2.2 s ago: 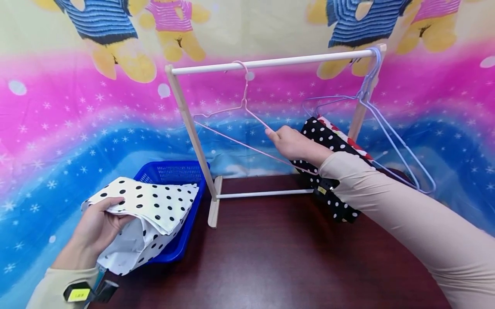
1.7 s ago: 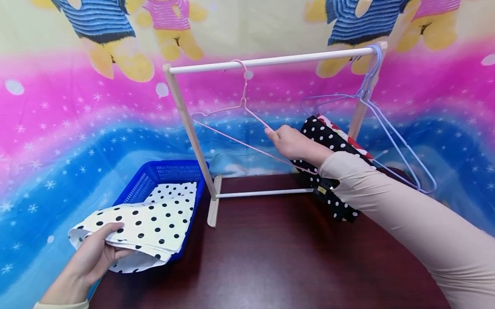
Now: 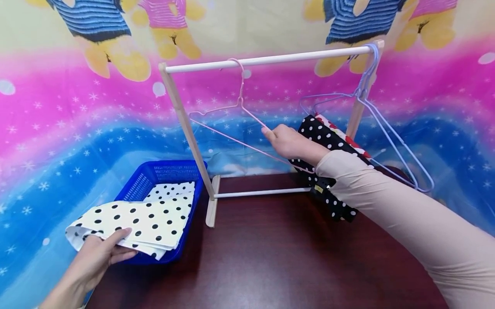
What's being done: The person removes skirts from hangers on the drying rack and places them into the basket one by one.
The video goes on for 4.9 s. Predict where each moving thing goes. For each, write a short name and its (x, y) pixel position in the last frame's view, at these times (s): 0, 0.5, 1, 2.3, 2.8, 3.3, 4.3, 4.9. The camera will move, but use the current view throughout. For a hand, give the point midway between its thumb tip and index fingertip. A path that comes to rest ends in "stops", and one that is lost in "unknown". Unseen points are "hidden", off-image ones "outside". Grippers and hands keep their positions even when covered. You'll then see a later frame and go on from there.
white skirt with black polka dots: (142, 221) (142, 211) (144, 201) (172, 182) (171, 186) (168, 184) stops
pink wire hanger: (244, 120) (243, 119) (242, 119) (239, 119) (239, 120) (235, 121) (228, 124) (217, 126)
left hand: (135, 231) (136, 201) (140, 180) (171, 157) (171, 165) (182, 181) (187, 195) (187, 197)
right hand: (272, 138) (272, 137) (272, 136) (268, 137) (269, 137) (263, 138) (253, 140) (241, 143)

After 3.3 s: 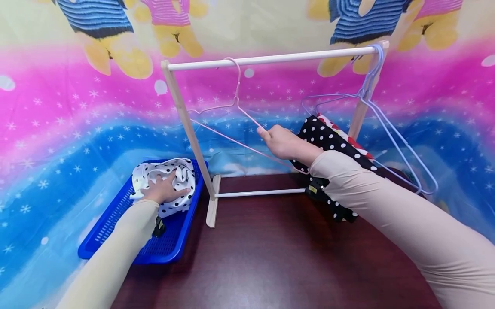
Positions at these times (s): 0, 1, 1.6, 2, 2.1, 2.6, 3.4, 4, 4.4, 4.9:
white skirt with black polka dots: (169, 184) (169, 187) (168, 187) (168, 188) (168, 188) (168, 188) (168, 188) (168, 194) stops
pink wire hanger: (238, 120) (231, 123) (220, 125) (218, 125) (217, 126) (214, 127) (208, 131) (205, 134) stops
left hand: (183, 180) (187, 195) (188, 197) unknown
right hand: (266, 138) (257, 140) (244, 143) (240, 145) (239, 145) (236, 145) (220, 155) (212, 159) (209, 162) (207, 160)

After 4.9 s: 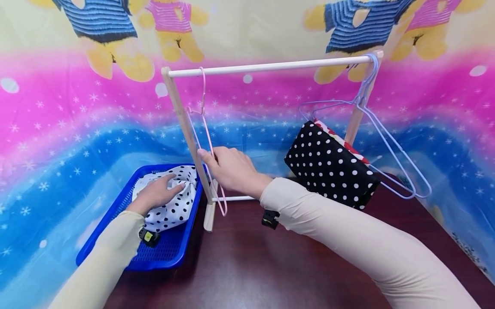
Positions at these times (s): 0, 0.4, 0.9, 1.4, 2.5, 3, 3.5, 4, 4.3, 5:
pink wire hanger: (204, 137) (207, 138) (214, 138) (219, 136) stops
left hand: (182, 180) (191, 179) (196, 179) (203, 183) (217, 193) (227, 196) (234, 200) (244, 204) (250, 205) (264, 208)
right hand: (207, 162) (213, 158) (221, 152) (231, 150) (255, 152) (265, 157) (275, 162) (289, 162) (294, 161) (313, 153)

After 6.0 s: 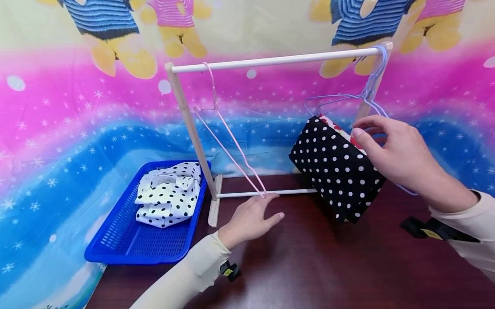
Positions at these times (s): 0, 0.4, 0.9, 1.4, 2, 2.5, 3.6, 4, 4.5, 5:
lavender wire hanger: (365, 118) (365, 118) (365, 118) (365, 118) (365, 118) (364, 118) (360, 117) (356, 118) (354, 117) (349, 118)
black skirt with white polka dots: (336, 170) (336, 170) (336, 170) (336, 170) (331, 169) (330, 169) (328, 169) (326, 168) stops
left hand: (284, 204) (284, 203) (289, 203) (292, 203) (292, 205) (297, 205) (302, 203) (298, 203) (294, 202) (292, 201)
right hand: (357, 129) (367, 129) (374, 130) (380, 121) (379, 124) (379, 134) (381, 139) (378, 139) (375, 140) (372, 141)

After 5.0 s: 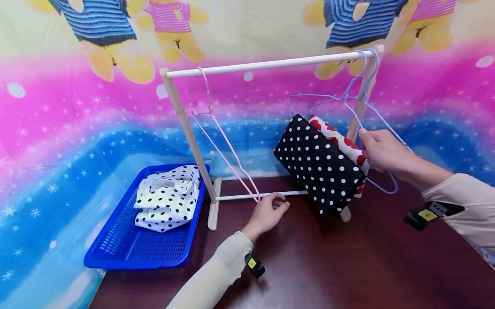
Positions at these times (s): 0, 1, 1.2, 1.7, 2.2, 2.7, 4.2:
lavender wire hanger: (344, 118) (340, 118) (339, 118) (333, 119) (327, 119) (323, 120) (304, 122)
black skirt with white polka dots: (319, 165) (315, 164) (316, 165) (313, 165) (309, 166) (306, 167) (292, 170)
left hand: (291, 202) (288, 204) (288, 203) (287, 203) (287, 203) (285, 202) (275, 192)
right hand: (367, 141) (362, 139) (363, 138) (355, 139) (352, 141) (349, 140) (331, 142)

